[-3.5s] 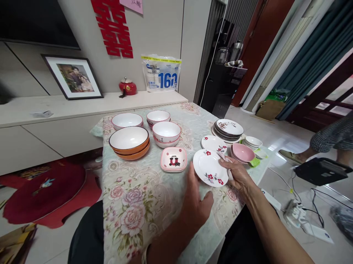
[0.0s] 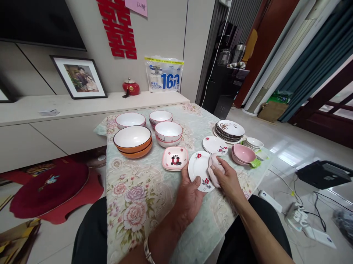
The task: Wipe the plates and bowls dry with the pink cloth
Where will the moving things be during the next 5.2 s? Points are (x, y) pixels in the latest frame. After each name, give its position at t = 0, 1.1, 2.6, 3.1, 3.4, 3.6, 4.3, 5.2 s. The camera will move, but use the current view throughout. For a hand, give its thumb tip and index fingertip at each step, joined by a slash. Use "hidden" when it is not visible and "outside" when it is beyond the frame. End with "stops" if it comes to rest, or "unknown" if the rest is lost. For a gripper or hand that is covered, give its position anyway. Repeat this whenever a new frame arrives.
small white plate with red flowers: (201, 171) (201, 172) (199, 179) (200, 181) (199, 173) (194, 167) (191, 160) (215, 146)
pale pink cloth: hidden (218, 175) (194, 170) (196, 176) (209, 183) (214, 184) (205, 185) (205, 185)
left hand: (204, 176)/(191, 159) (201, 172)/(198, 161) (197, 170)/(200, 164) (194, 168)/(204, 167) (189, 166)/(194, 160) (180, 163)/(181, 156) (178, 160)/(187, 152) (171, 165)/(171, 155)

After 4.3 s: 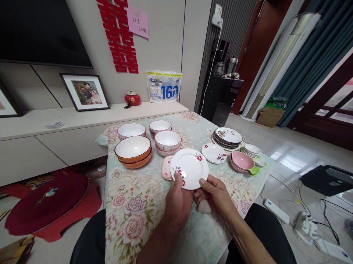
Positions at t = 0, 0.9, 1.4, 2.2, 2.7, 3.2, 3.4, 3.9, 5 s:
small white plate with red flowers: (189, 169) (213, 153) stops
pink square dish with cat picture: (166, 168) (166, 168) (175, 168) (175, 168) (176, 169) (175, 170) (172, 168) (197, 182) (198, 165)
cream square dish with red-scarf bear: hidden hidden hidden hidden hidden hidden hidden (172, 167) (160, 169)
left hand: (177, 169)/(186, 161) (170, 174)/(170, 164) (167, 175)/(163, 163) (168, 174)/(164, 161) (170, 174)/(166, 159) (169, 174)/(167, 160) (164, 172)/(161, 159) (189, 181)/(188, 166) (164, 184)/(167, 180)
right hand: (199, 179)/(196, 184) (219, 162)/(220, 163) (219, 160)/(219, 161) (188, 164)/(190, 171) (184, 164)/(192, 171) (183, 167)/(190, 173) (189, 176)/(190, 176) (196, 173)/(193, 173) (199, 160)/(197, 163)

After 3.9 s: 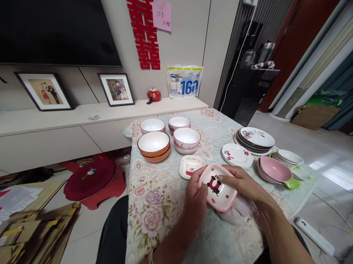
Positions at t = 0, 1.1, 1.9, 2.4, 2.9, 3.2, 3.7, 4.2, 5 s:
pale pink cloth: (237, 210) (237, 210) (236, 200) (244, 177) (214, 171) (219, 176) (221, 181) (217, 170) (216, 175)
pink square dish with cat picture: (218, 187) (219, 168) (209, 168) (211, 170) (210, 172) (211, 175) (211, 173) (215, 187) (210, 179)
cream square dish with red-scarf bear: (191, 166) (178, 166) stops
left hand: (208, 184)/(208, 168) (181, 182)/(184, 178) (209, 170)/(206, 160) (199, 161)/(211, 156) (201, 162)/(210, 157) (203, 163)/(213, 157) (205, 164)/(219, 163) (220, 192)/(220, 175) (211, 190)/(209, 162)
right hand: (217, 177)/(213, 175) (221, 162)/(218, 165) (231, 198)/(223, 186) (235, 176)/(230, 168) (216, 176)/(204, 169) (225, 178)/(216, 179) (222, 183)/(212, 183) (218, 171)/(206, 165) (218, 168)/(213, 156)

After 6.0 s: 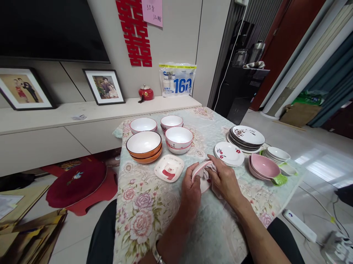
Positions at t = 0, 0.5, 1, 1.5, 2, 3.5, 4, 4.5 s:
pale pink cloth: (208, 174) (209, 173) (208, 174) (219, 168) (202, 170) (207, 177) (201, 171) (214, 184)
left hand: (201, 175)/(200, 164) (204, 178)/(201, 167) (203, 181)/(200, 169) (205, 182)/(197, 159) (189, 164)/(200, 157) unknown
right hand: (210, 168)/(204, 156) (216, 169)/(208, 156) (211, 167)/(207, 161) (218, 163)/(217, 155) (202, 174)/(197, 162) (208, 165)/(202, 159) (204, 172)/(196, 164) (208, 166)/(206, 163)

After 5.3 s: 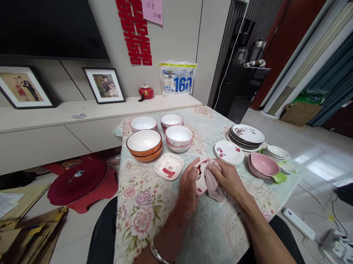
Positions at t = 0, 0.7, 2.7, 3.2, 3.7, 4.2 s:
pale pink cloth: (215, 183) (215, 181) (213, 186) (206, 172) (216, 179) (208, 168)
pink square dish with cat picture: (202, 177) (203, 178) (198, 172) (204, 185) (203, 175) (202, 179)
left hand: (197, 166)/(201, 158) (199, 166)/(204, 169) (188, 162)/(198, 160) (201, 167)/(206, 164) (205, 170)/(205, 159) (206, 169)/(210, 163)
right hand: (209, 165)/(209, 168) (210, 164)/(208, 160) (217, 183)/(202, 181) (208, 173)/(197, 162) (211, 164)/(209, 157) (210, 167)/(205, 160)

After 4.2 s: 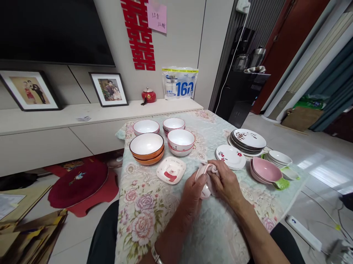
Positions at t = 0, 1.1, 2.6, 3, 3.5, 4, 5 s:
pale pink cloth: (210, 172) (213, 174) (211, 181) (208, 175) (202, 181) (201, 172) (221, 180)
pink square dish with cat picture: (204, 183) (206, 183) (200, 182) (199, 181) (200, 180) (203, 188) (209, 178)
left hand: (208, 174)/(212, 167) (205, 173)/(212, 166) (191, 167)/(202, 166) (191, 167)/(204, 165) (189, 166)/(204, 166) (200, 170)/(206, 167) (221, 193)/(203, 164)
right hand: (212, 171)/(207, 164) (216, 169)/(211, 163) (213, 167)/(211, 162) (208, 174)/(208, 170) (211, 189)/(199, 193) (207, 173)/(196, 165) (214, 179)/(209, 179)

